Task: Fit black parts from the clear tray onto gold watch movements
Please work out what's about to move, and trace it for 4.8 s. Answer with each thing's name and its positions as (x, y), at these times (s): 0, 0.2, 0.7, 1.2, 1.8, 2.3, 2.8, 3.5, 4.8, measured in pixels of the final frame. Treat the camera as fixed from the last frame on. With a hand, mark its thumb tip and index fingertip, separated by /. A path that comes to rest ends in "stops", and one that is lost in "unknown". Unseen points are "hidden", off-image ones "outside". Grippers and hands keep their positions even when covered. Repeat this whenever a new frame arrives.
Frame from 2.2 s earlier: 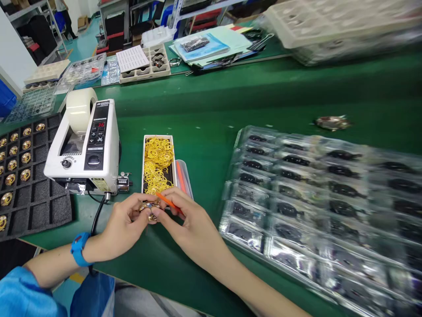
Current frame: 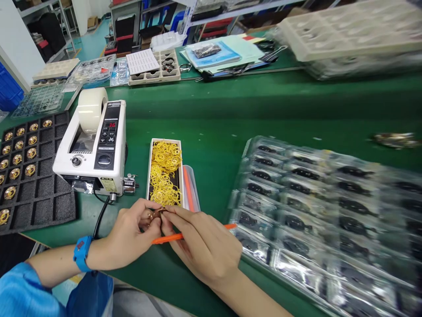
orange plastic stick: (191, 234) (191, 236) (189, 239) (198, 238) (194, 239) (194, 238) (194, 239) (200, 250) (200, 229)
left hand: (162, 221)/(164, 213) (163, 221)/(162, 217) (162, 216)/(153, 215) (167, 219)/(163, 207) (158, 221)/(167, 209) (159, 222)/(166, 210) (161, 219)/(164, 212) (167, 222)/(149, 216) (174, 217)/(155, 217)
right hand: (166, 218)/(164, 216) (166, 219)/(163, 217) (163, 219)/(162, 217) (170, 216)/(165, 215) (166, 220)/(163, 217) (166, 218)/(162, 218) (165, 216)/(165, 221) (168, 220)/(158, 220) (168, 213)/(179, 241)

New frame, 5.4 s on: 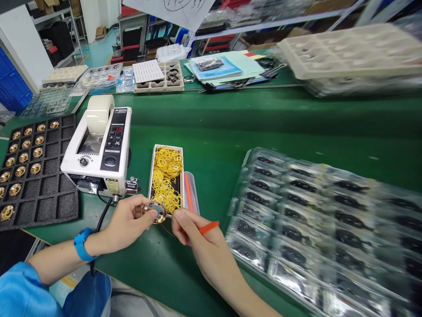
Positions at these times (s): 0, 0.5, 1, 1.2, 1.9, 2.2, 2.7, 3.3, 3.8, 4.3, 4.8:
orange plastic stick: (206, 228) (202, 226) (214, 238) (207, 225) (198, 217) (198, 218) (200, 216) (219, 214) (205, 223) (202, 220) (201, 223)
gold watch movement in case: (156, 213) (163, 209) (167, 209) (168, 209) (166, 217) (167, 218) (168, 217) (167, 214) (168, 218) stops
piece of clear tape: hidden hidden (96, 187) (118, 191) (165, 225) (168, 228) (168, 222) (170, 226) (169, 224) (166, 228) (166, 227)
left hand: (162, 209)/(152, 219) (151, 226)/(159, 211) (89, 186)/(90, 197) (107, 190)/(110, 198) (159, 217)/(153, 227) (163, 218)/(155, 228) (163, 214)/(154, 225) (172, 221)/(165, 231) (171, 226)/(162, 234) (165, 226)/(162, 233) (162, 225)/(160, 234)
right hand: (174, 209)/(178, 237) (168, 217)/(169, 226) (173, 224)/(175, 231) (178, 218)/(174, 224) (181, 215)/(173, 228) (179, 216)/(173, 231) (181, 214)/(178, 229) (196, 201)/(181, 215) (181, 211)/(170, 228) (169, 221)/(166, 224) (170, 224)/(167, 230)

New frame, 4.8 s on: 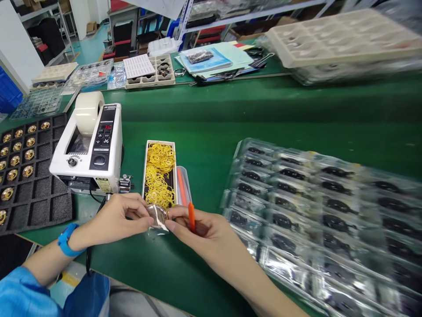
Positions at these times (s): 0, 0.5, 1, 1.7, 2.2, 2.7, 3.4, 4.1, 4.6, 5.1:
orange plastic stick: (192, 217) (187, 217) (193, 215) (185, 229) (177, 228) (167, 224) (175, 224) (181, 234) (202, 131) (259, 181)
gold watch movement in case: (158, 216) (151, 215) (153, 214) (139, 250) (136, 246) (120, 234) (122, 224) (110, 262) (190, 133) (223, 123)
piece of clear tape: (159, 224) (157, 220) (159, 215) (153, 231) (150, 226) (145, 224) (139, 221) hidden hidden hidden
left hand: (154, 223)/(152, 231) (150, 221)/(149, 231) (150, 212)/(141, 224) (175, 248)/(182, 225) (163, 238)/(172, 218) (155, 235)/(162, 214) (157, 236)/(159, 214) (170, 272)/(176, 222) (48, 140)/(46, 137) (51, 123)/(48, 120)
right hand: (162, 220)/(160, 226) (156, 222)/(162, 227) (163, 217)/(167, 226) (161, 233)/(151, 233) (162, 222)/(168, 240) (150, 217)/(160, 237) (154, 222)/(154, 233) (158, 238)/(155, 253) (193, 131)/(197, 138) (226, 171)/(215, 181)

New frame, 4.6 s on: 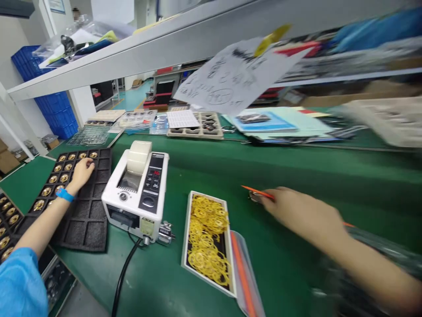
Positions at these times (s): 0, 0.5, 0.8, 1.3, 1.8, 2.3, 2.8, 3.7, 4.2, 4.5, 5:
orange plastic stick: (272, 197) (392, 303) outside outside outside outside outside outside outside outside (240, 300)
gold watch movement in case: (255, 197) (312, 205) stops
gold watch movement in case: (93, 155) (94, 152) (100, 134) (209, 258) (212, 258) (208, 253) (219, 269) (213, 282) (208, 279) (206, 281) (210, 274)
left hand: (95, 163)/(94, 160) (99, 149)/(97, 145) (93, 135)/(93, 129) (209, 258)/(206, 239) (202, 263)/(209, 243) (203, 257)/(203, 239) (220, 280)/(216, 252) (217, 267)/(213, 278) (228, 296)/(209, 277) (226, 299)/(204, 281) (217, 303)/(215, 266)
right hand: (258, 193)/(264, 204) (320, 264)/(301, 271) (309, 273)/(276, 285) (318, 316)/(266, 305) outside/(241, 310) outside (234, 311)/(216, 290) outside/(277, 315) outside/(287, 308) outside/(292, 309) (222, 286)/(216, 287)

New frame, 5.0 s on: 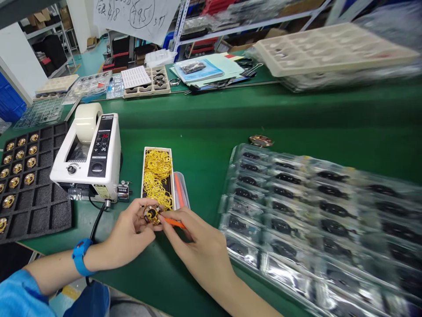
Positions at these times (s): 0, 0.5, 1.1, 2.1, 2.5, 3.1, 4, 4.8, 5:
orange plastic stick: (175, 224) (175, 219) (219, 206) (246, 197) (192, 211) (186, 212) (180, 211) (199, 269) (189, 244)
gold watch movement in case: (152, 215) (154, 217) (137, 200) (147, 208) (155, 213) (155, 213) (151, 214) (146, 213) (151, 216)
black round watch part: hidden hidden hidden (213, 192) (157, 213) (156, 213) (151, 214) hidden hidden
left hand: (161, 232)/(159, 206) (157, 229)/(163, 206) (143, 202)/(137, 192) (150, 213)/(150, 197) (156, 219)/(162, 199) (159, 221)/(164, 202) (161, 212)/(154, 206) (156, 213)/(143, 214) (163, 218)/(149, 215)
right hand: (165, 219)/(161, 221) (163, 217)/(160, 225) (191, 200)/(194, 215) (217, 190)/(214, 202) (164, 210)/(165, 219) (163, 210)/(162, 220) (161, 209)/(160, 208) (168, 238)/(156, 244) (168, 220)/(154, 218)

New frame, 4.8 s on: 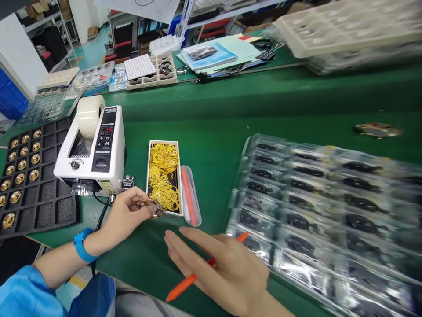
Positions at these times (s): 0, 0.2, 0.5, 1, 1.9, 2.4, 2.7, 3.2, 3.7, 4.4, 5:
orange plastic stick: (208, 265) (198, 240) (194, 235) (195, 239) (189, 238) (192, 242) (191, 248) (196, 248) (200, 234) (195, 225) (213, 231)
gold watch movement in case: (152, 208) (157, 211) (158, 214) (159, 218) (156, 216) (157, 222) (153, 220) (155, 220) (157, 217) (169, 220) (167, 214)
left hand: (162, 208)/(149, 209) (170, 213)/(155, 210) (172, 218)/(166, 207) (165, 222)/(170, 211) (167, 219)/(159, 213) (168, 223)/(158, 219) (161, 225)/(154, 217) (168, 226)/(157, 217) (177, 219)/(162, 222) (158, 225)/(179, 215) (86, 193)/(91, 198)
right hand: (176, 233)/(163, 239) (175, 215)/(160, 213) (171, 215)/(162, 214) (170, 219)/(161, 217) (166, 218)/(162, 217) (171, 217)/(162, 218) (170, 223)/(163, 229) (166, 223)/(172, 240) (169, 216)/(174, 244) (169, 211)/(173, 229) (174, 221)/(176, 233)

